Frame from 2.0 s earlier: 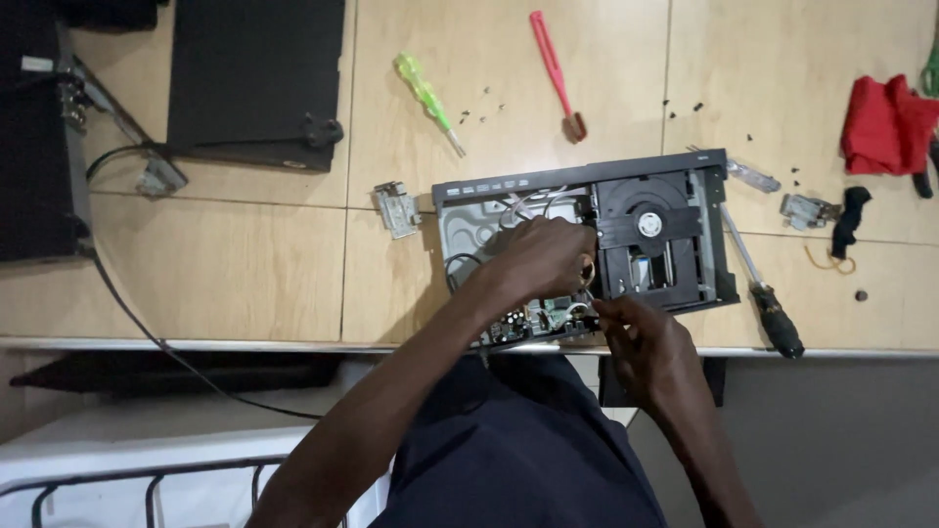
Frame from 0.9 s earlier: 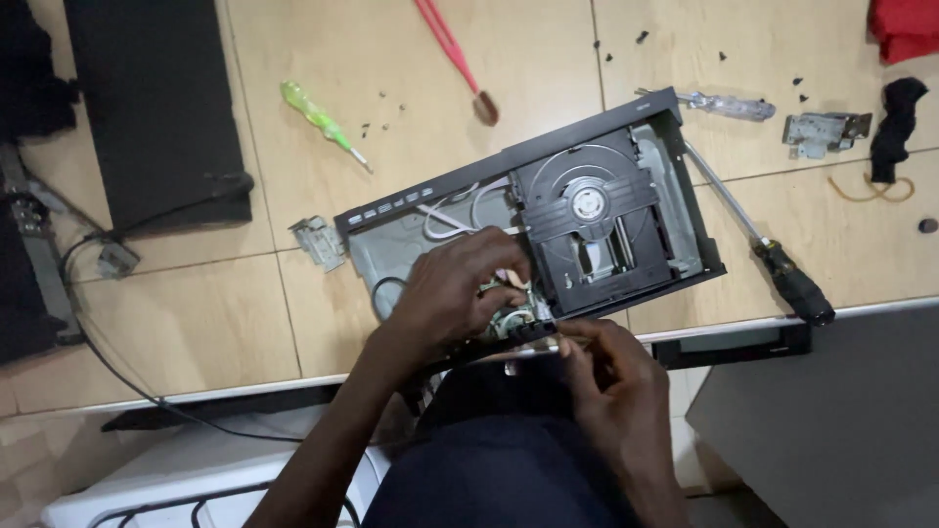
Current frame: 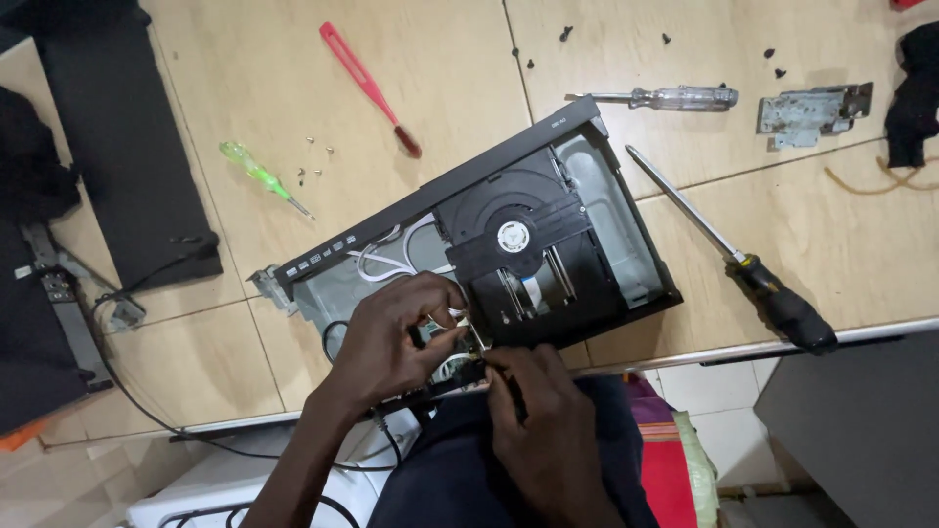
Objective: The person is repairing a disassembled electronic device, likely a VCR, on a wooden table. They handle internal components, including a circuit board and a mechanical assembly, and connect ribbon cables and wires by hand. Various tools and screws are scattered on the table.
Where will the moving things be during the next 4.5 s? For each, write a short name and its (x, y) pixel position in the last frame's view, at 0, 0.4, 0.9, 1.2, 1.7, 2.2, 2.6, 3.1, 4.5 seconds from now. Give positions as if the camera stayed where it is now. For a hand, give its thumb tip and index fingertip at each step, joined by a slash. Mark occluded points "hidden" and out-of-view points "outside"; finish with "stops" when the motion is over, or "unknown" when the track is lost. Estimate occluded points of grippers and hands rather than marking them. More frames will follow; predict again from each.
thin metal tool: (478, 340) (475, 338) (468, 341) (468, 340) (463, 358) (424, 319) hidden hidden hidden
white cable with connector: hidden hidden hidden hidden hidden (434, 298) (371, 282) (384, 277) (382, 264)
left hand: (463, 331)/(445, 336) (463, 329)/(441, 337) (450, 330)/(426, 334) (445, 333)/(426, 332) (429, 339)/(434, 333) (367, 337)/(362, 313) (301, 353)/(266, 344) (309, 350)/(286, 339) (303, 349)/(288, 349)
right hand: (493, 374)/(486, 354) (491, 379)/(479, 357) (476, 379)/(477, 367) (479, 374)/(477, 366) (474, 386)/(479, 371) (412, 348)/(419, 332) (424, 334)/(428, 332) (421, 335)/(431, 319) (440, 327)/(449, 324)

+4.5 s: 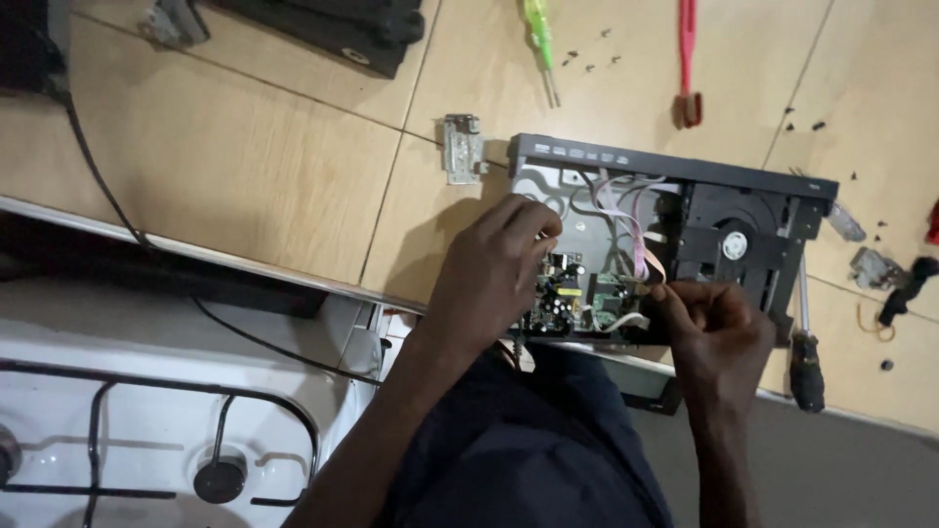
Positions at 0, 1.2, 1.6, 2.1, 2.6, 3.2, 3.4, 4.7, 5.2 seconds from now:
open DVD player: (663, 246) (667, 246) (691, 250) (709, 250) (669, 253) (637, 261) (651, 265) (638, 262) (640, 261)
thin metal tool: hidden (722, 354) (772, 342) (801, 327) (720, 343) (673, 351) (693, 349) (824, 336) (793, 338)
left hand: (548, 244)/(555, 238) (629, 352)/(631, 335) (631, 328)/(646, 316) (660, 313)/(675, 314) (649, 349)/(612, 337) (567, 351)/(588, 345) (620, 355)/(632, 334) (670, 354)/(670, 302) (672, 347)/(666, 302)
right hand: (661, 291)/(669, 292) (724, 349)/(718, 345) (751, 354)/(759, 335) (778, 348)/(789, 327) (712, 361)/(710, 344) (673, 364)/(674, 347) (782, 362)/(797, 357) (822, 359)/(802, 338) (797, 356)/(794, 330)

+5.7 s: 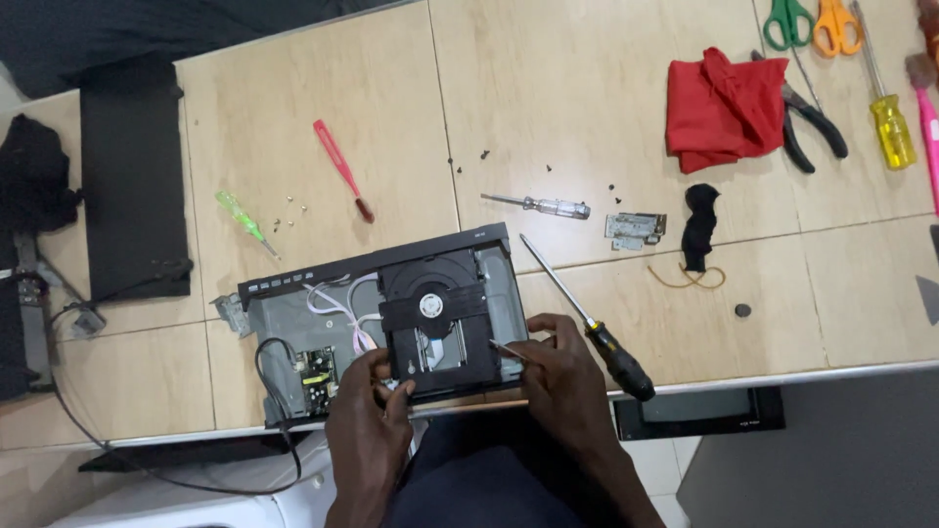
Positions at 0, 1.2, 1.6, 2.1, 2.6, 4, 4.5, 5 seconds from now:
open DVD player: (384, 326) (391, 330) (389, 327) (364, 335) (365, 332) (367, 329) (357, 332) (357, 332)
thin metal tool: (508, 351) (502, 315) (524, 302) (523, 318) (509, 316) (511, 317) (504, 316) (500, 318)
white cable with connector: (329, 309) (329, 309) (329, 309) (329, 309) (329, 309) (329, 308) (333, 314) (347, 305)
left hand: (406, 387)/(386, 354) (415, 332)/(392, 333) (364, 339)/(358, 319) (336, 409)/(334, 374) (291, 402)/(294, 396) (285, 312)/(290, 297) (295, 308)/(310, 312) (326, 342)/(309, 303)
right hand: (539, 370)/(507, 347) (491, 336)/(510, 331) (498, 337)/(505, 333) (497, 337)/(512, 337) (488, 340)/(503, 335) (489, 338)/(500, 330) (479, 338)/(495, 328) (477, 337)/(489, 335)

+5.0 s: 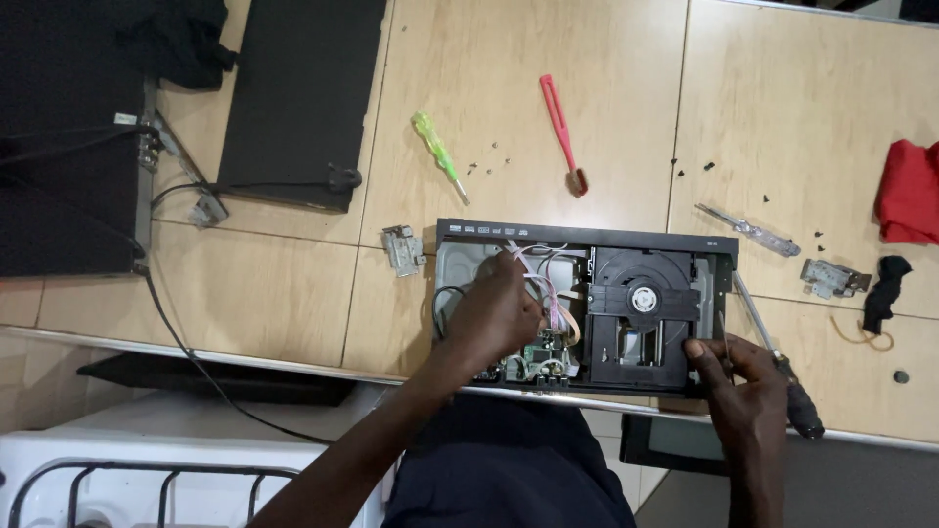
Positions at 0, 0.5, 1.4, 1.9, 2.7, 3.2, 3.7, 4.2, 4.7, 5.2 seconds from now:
white cable with connector: (537, 279) (535, 281) (549, 332) (544, 340) (550, 333) (555, 328) (555, 329) (548, 331) (541, 332) (521, 304)
left hand: (534, 313)/(513, 267) (527, 331)/(514, 269) (559, 338)/(533, 309) (555, 350)/(540, 368) (547, 370)/(579, 355) (551, 326)/(555, 326) (538, 347)/(563, 331) (554, 361)/(565, 355) (551, 338)/(556, 336) (494, 309)/(513, 296)

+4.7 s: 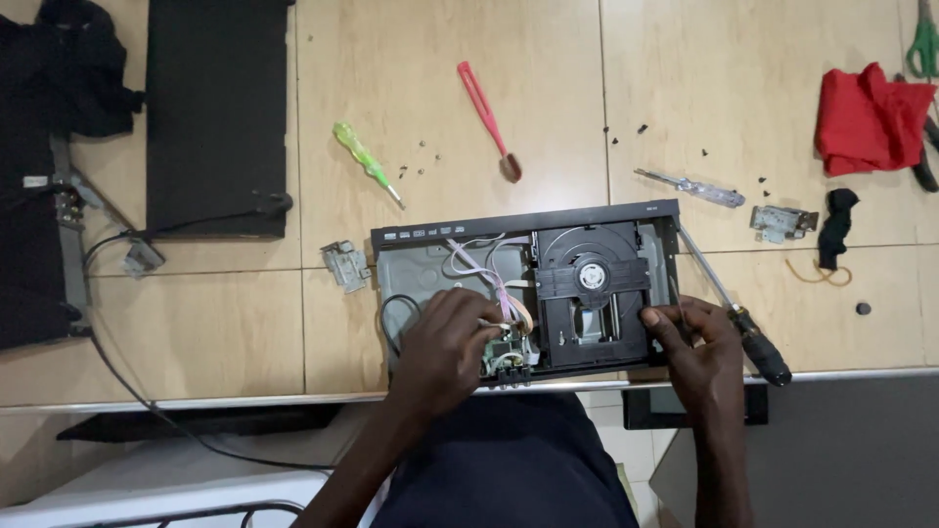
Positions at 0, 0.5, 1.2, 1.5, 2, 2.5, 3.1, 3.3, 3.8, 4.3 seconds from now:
thin metal tool: (679, 301) (680, 299) (681, 296) (679, 297) (681, 298) (678, 299) (536, 291) (480, 288) (485, 303) (489, 305)
white cable with connector: (493, 323) (468, 298) (470, 319) (468, 314) (463, 303) (463, 306) (466, 308) (457, 306) (456, 309) (459, 320)
left hand: (497, 328)/(502, 325) (438, 308)/(455, 292) (458, 331)/(464, 325) (444, 330)/(466, 317) (455, 304)/(463, 293) (441, 297)/(455, 285) (442, 302)/(458, 300) (443, 304)/(455, 294) (440, 296)/(454, 292) (448, 308)/(462, 309)
right hand: (650, 309)/(654, 316) (654, 317)/(655, 309) (656, 314)/(660, 305) (650, 315)/(653, 311) (650, 313)/(654, 311) (648, 314)/(649, 315) (524, 326)/(521, 308) (476, 310)/(460, 298) (468, 315)/(462, 308) (468, 322)/(459, 317)

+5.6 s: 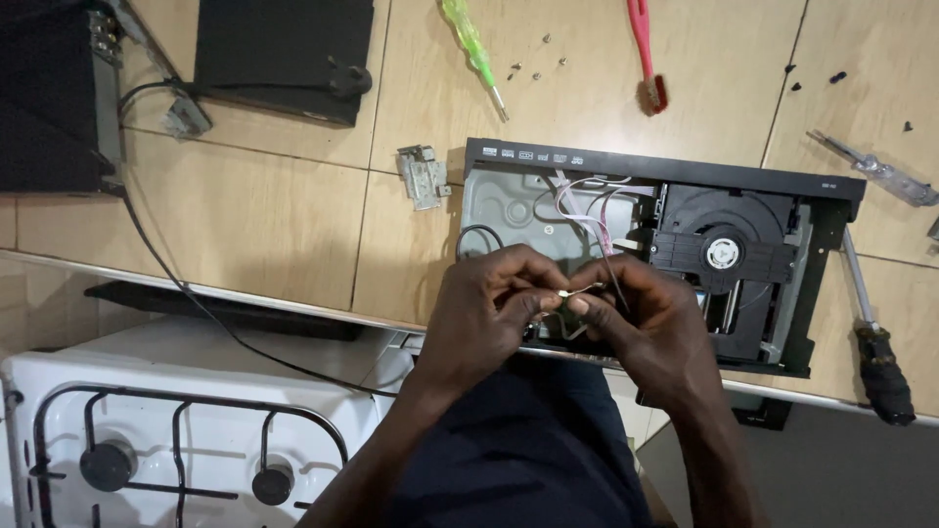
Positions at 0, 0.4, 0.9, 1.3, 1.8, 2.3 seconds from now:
thin metal tool: (612, 279) (607, 275) (616, 271) (625, 265) stops
left hand: (565, 292)/(572, 282) (562, 291)/(568, 282) (571, 290)/(560, 270) (581, 283)/(576, 267) stops
right hand: (573, 302)/(567, 283) (572, 294)/(572, 283) (577, 299)/(576, 289) (575, 292)/(579, 281) (573, 295)/(586, 277) (577, 290)/(587, 268)

